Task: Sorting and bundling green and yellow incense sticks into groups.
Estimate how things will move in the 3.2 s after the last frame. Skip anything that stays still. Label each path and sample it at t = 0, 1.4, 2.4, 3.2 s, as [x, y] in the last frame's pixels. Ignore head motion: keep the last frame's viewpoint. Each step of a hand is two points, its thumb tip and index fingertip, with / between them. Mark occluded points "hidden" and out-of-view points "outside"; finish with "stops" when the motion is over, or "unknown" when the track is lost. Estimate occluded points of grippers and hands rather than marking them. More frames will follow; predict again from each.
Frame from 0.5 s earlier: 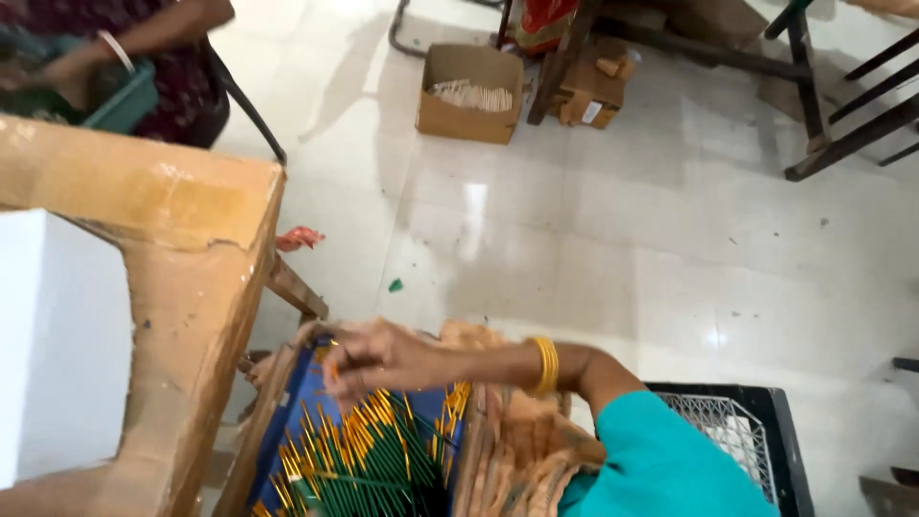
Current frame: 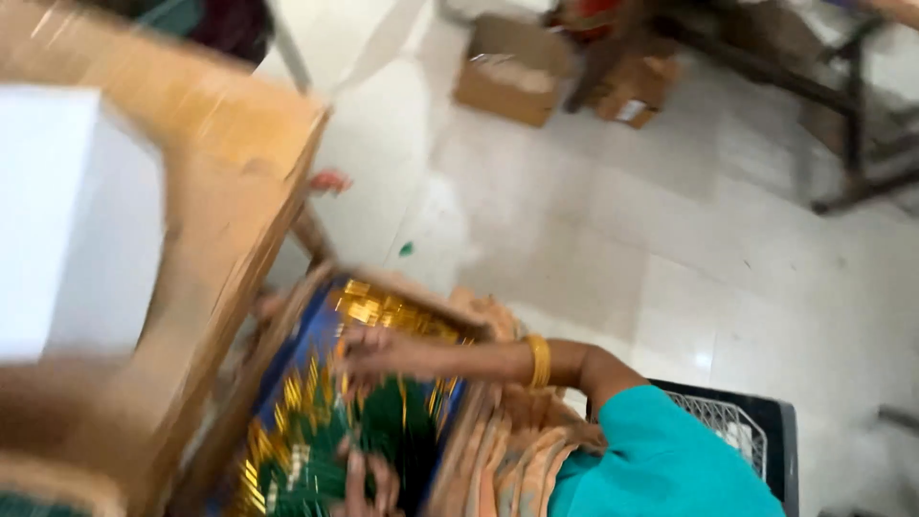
bunch of green sticks: [353, 448] outside [343, 493] [312, 499]
left hand: [354, 455]/[358, 434] outside/[340, 505] [357, 478]/[357, 461] [338, 489]/[337, 466]
right hand: [342, 366]/[339, 370] [320, 346]/[301, 336] [333, 431]/[341, 432] [313, 390]/[314, 393]

